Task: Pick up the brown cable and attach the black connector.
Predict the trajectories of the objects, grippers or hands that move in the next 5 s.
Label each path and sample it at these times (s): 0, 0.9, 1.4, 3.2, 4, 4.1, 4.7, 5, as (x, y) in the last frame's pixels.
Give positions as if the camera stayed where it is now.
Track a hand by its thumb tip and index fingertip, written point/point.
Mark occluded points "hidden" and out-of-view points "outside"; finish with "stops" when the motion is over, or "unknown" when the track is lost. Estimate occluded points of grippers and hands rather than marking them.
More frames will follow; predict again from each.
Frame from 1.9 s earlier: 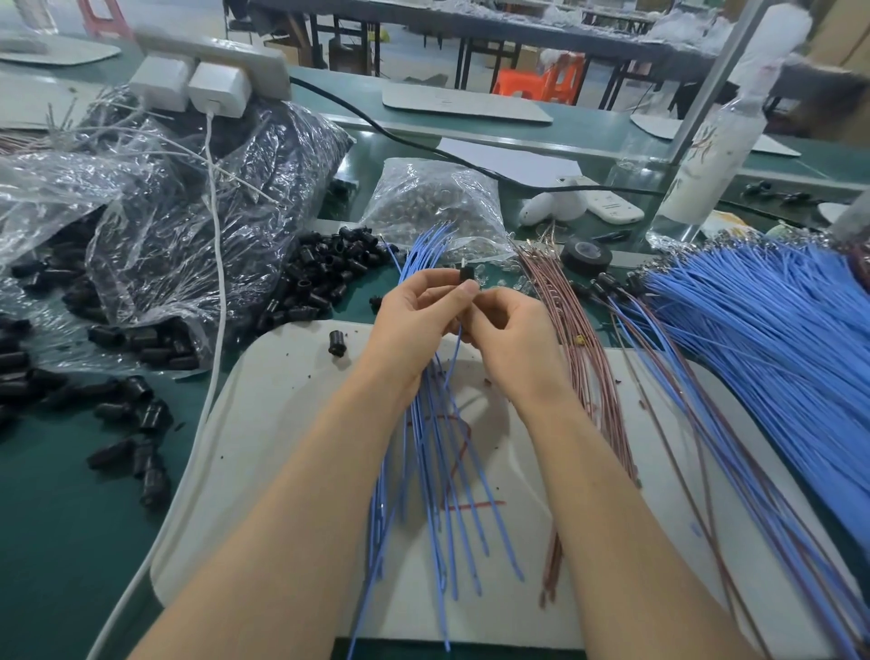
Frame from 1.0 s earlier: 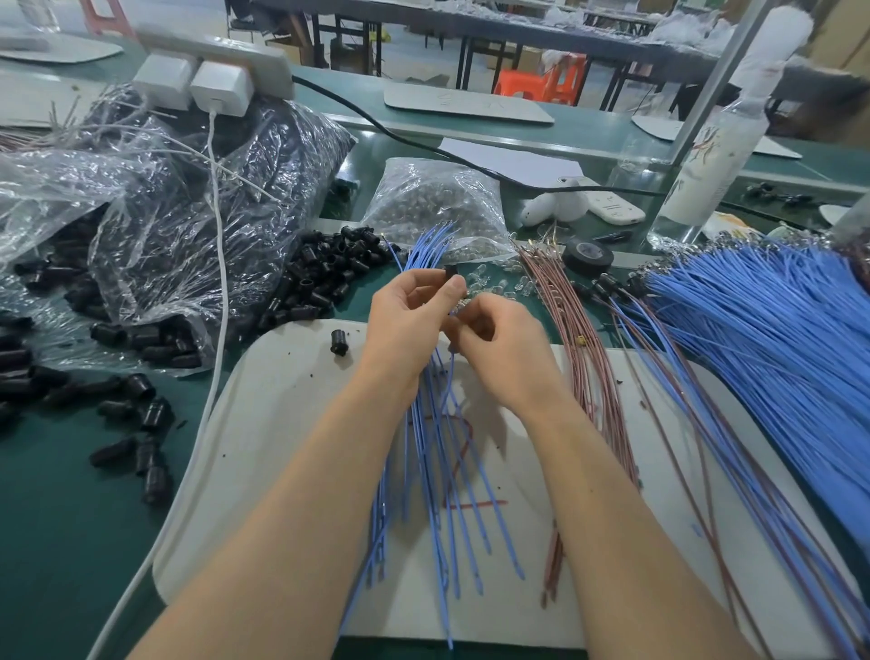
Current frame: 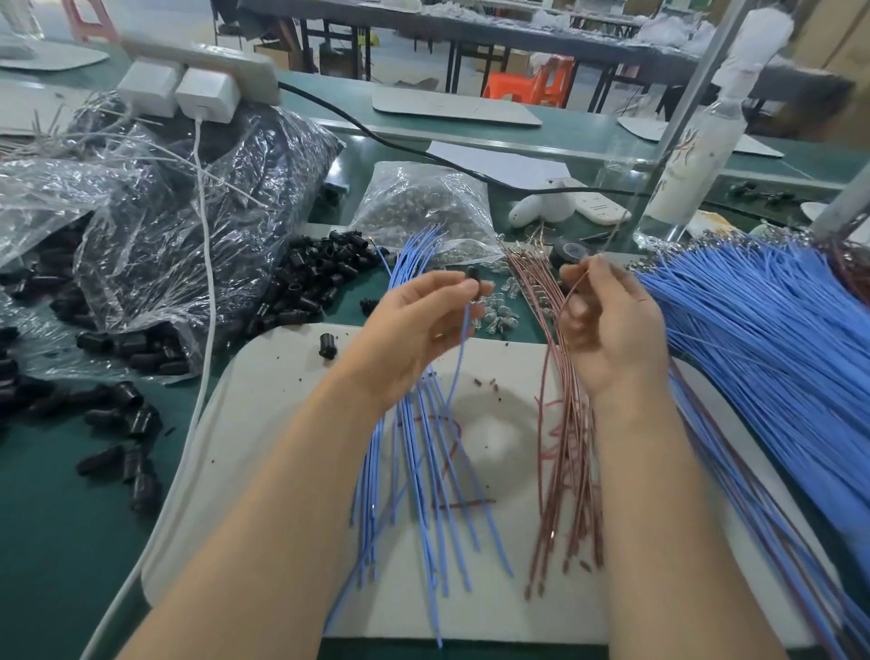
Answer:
black connector socket: (473, 280) (481, 310) (470, 315) (419, 261) (440, 267) (439, 265) (417, 259) (407, 260)
blue cable: (412, 456) (403, 463) hidden (391, 454) (405, 440) (404, 439) (414, 462) (412, 463)
brown cable: (548, 361) (614, 251) (658, 241) (397, 461) (401, 464) (401, 464) (409, 469) (399, 470)
left hand: (476, 289)/(476, 285) (487, 319)/(483, 311) (474, 322)/(477, 315) (422, 271)/(424, 272) (443, 274)/(443, 274) (442, 271)/(442, 271) (417, 265)/(419, 265) (410, 269)/(414, 251)
right hand: (589, 262)/(584, 264) (540, 264)/(521, 283) (584, 244)/(562, 262) (421, 280)/(425, 290) (435, 318)/(425, 332) (434, 320)/(423, 336) (410, 342)/(404, 364) (490, 281)/(474, 277)

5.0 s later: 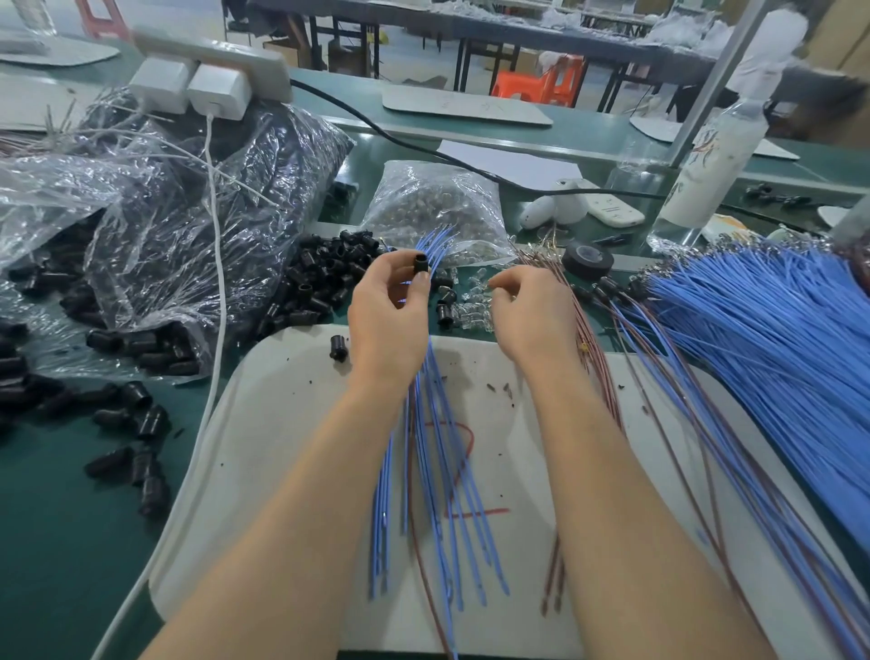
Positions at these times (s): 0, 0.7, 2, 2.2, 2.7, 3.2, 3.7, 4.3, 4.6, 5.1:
black connector socket: (420, 263) (428, 277) (466, 286) (474, 297) (469, 298) (462, 303) (465, 307) (488, 314) stops
brown cable: (409, 476) (416, 478) (423, 491) (418, 498) (406, 510) (397, 516) (395, 531) (385, 533) (384, 533) (382, 540)
small clear bulb: hidden hidden (483, 289) (483, 289) (482, 289) (482, 288) (479, 302) (503, 305) (502, 306) (495, 309)
left hand: (423, 272)/(427, 254) (429, 287)/(436, 268) (460, 300)/(471, 281) (470, 311)/(482, 291) (451, 307)/(459, 312) (460, 301)/(463, 307) (457, 300)/(459, 308) (486, 319)/(490, 309) (486, 323)/(493, 315) (486, 325)/(489, 320)
right hand: (503, 285)/(486, 280) (483, 285)/(478, 273) (473, 295)/(471, 279) (478, 303)/(483, 290) (458, 304)/(471, 295) (489, 289)/(487, 276) (485, 296)/(478, 291) (505, 304)/(502, 297) (504, 305)/(504, 301) (494, 312)/(494, 307)

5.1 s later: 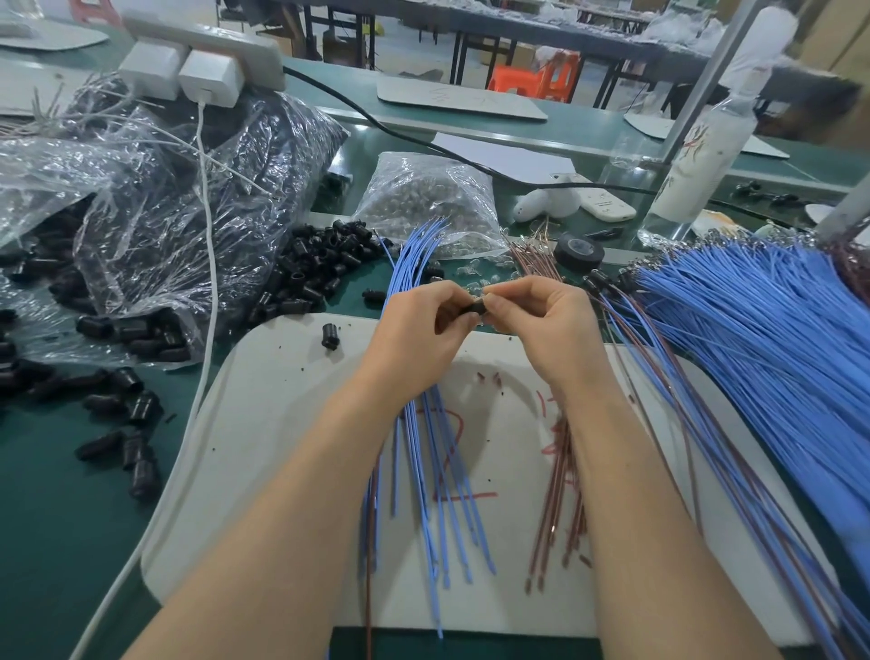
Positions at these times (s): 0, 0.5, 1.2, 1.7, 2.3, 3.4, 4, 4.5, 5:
black connector socket: (474, 308) (475, 306) (444, 277) (443, 278) (451, 280) (441, 284) (445, 291) (463, 295) (469, 304)
brown cable: (370, 524) (368, 523) (359, 528) (349, 543) (345, 588) (344, 625) (342, 634) (333, 629) (330, 640)
left hand: (475, 314)/(479, 309) (474, 312)/(476, 306) (440, 287)/(447, 273) (438, 290)/(448, 273) (444, 287)/(458, 271) (431, 286)/(437, 308) (441, 282)/(435, 305) (460, 303)/(463, 285) (464, 308)/(469, 298)
right hand: (483, 301)/(483, 296) (488, 293)/(481, 294) (502, 303)/(492, 288) (480, 302)/(482, 295) (477, 289)/(465, 283) (452, 288)/(445, 274) (469, 279)/(460, 271) (485, 283)/(476, 276) (488, 295)/(484, 290)

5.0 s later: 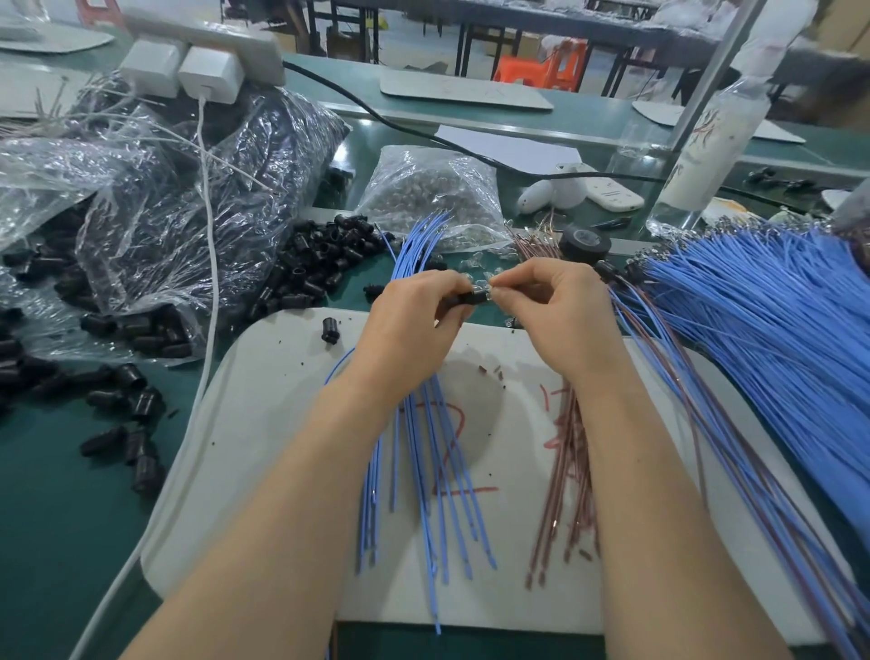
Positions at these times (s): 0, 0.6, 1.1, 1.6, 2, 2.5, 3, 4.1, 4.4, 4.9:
black connector socket: (472, 298) (454, 280) (460, 278) (459, 273) (451, 279) (454, 283) (458, 289) (464, 299) stops
small clear bulb: (487, 288) (478, 272) (481, 281) (475, 282) (470, 282) (470, 278) (470, 284) (478, 291) (476, 286) hidden
left hand: (466, 302)/(472, 292) (452, 292)/(463, 280) (453, 291)/(470, 273) (444, 283)/(450, 284) (443, 284)/(444, 288) (445, 281)/(446, 288) (443, 283)/(443, 291) (463, 307)/(471, 294) (460, 303)/(468, 293) (471, 308)/(469, 304)
right hand: (491, 288)/(487, 283) (484, 275)/(473, 259) (465, 281)/(466, 267) (450, 276)/(463, 268) (474, 281)/(461, 266) (482, 273)/(470, 266) (479, 276)/(469, 270) (484, 287)/(478, 293) (483, 283)/(472, 285) (475, 288)/(471, 298)

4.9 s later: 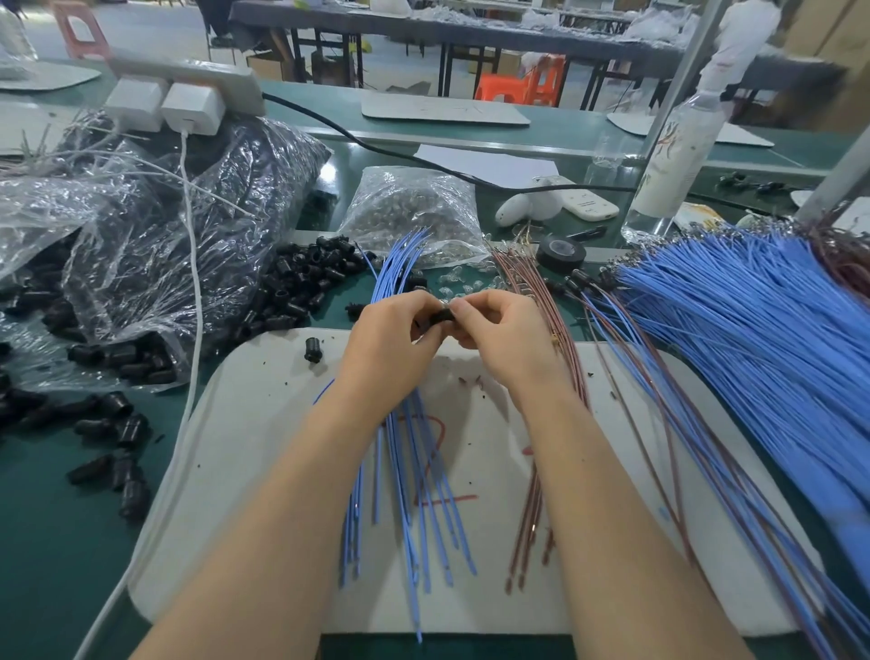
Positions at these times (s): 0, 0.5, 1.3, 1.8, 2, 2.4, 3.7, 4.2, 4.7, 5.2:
black connector socket: (440, 316) (447, 319) (460, 312) (461, 325) (458, 328) (416, 283) (419, 283) (443, 301) (441, 288) (432, 296)
brown cable: (320, 637) (320, 638) (337, 574) (332, 567) (334, 599) (332, 557) (342, 597) (337, 384) (337, 396) (338, 634)
small clear bulb: hidden hidden hidden hidden hidden hidden (492, 272) (481, 275) (469, 278) (455, 282)
left hand: (450, 321)/(447, 317) (453, 323)/(448, 324) (462, 314)/(455, 323) (463, 328)/(459, 334) (457, 332)/(449, 339) (423, 285)/(423, 283) (419, 292)/(431, 277) (431, 314)/(448, 293) (417, 298)/(428, 303) (424, 295)/(428, 299)
right hand: (452, 302)/(448, 311) (458, 301)/(454, 311) (468, 287)/(462, 305) (462, 308)/(464, 323) (461, 306)/(462, 319) (490, 299)/(480, 293) (498, 272)/(485, 274) (432, 307)/(437, 295) (422, 284)/(435, 276) (459, 286)/(450, 266)

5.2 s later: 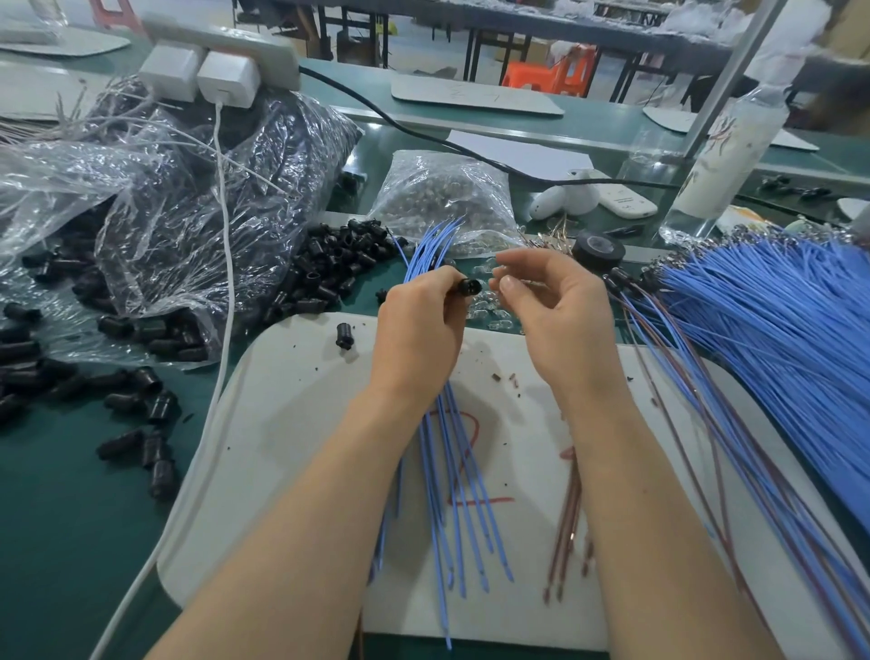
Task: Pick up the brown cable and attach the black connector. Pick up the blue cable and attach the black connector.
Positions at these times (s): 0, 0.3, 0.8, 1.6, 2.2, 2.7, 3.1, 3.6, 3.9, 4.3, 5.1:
black connector socket: (469, 287) (469, 288) (480, 293) (496, 300) outside (644, 299) hidden hidden hidden hidden hidden
blue cable: (353, 385) (351, 384) (349, 382) (356, 377) (576, 368) (692, 409) hidden hidden hidden hidden hidden
brown cable: (360, 630) (360, 633) (360, 379) (456, 389) (571, 402) (693, 447) hidden hidden hidden hidden hidden
small clear bulb: (498, 274) (489, 280) (497, 289) (510, 290) outside hidden hidden hidden hidden hidden hidden
black connector socket: hidden hidden hidden hidden hidden hidden (488, 289) (451, 298) (444, 299) (472, 270) (467, 290)
left hand: (461, 285)/(464, 290) (460, 286)/(460, 298) (460, 289)/(465, 294) (495, 305)/(500, 296) (614, 28)/(624, 42) (670, 318)/(669, 323) (574, 367)/(577, 374) (379, 200)/(387, 192) (382, 228)/(389, 220) (468, 268)/(475, 267) (458, 297)/(478, 281)
right hand: (501, 278)/(495, 256) (497, 270)/(494, 262) (503, 275)/(501, 281) (519, 285)/(507, 287) (639, 224)/(558, 247) (721, 382)/(725, 392) (696, 350)/(706, 331) (470, 296)/(446, 276) (442, 297)/(443, 283) (482, 267)/(471, 277) (482, 289)/(469, 288)

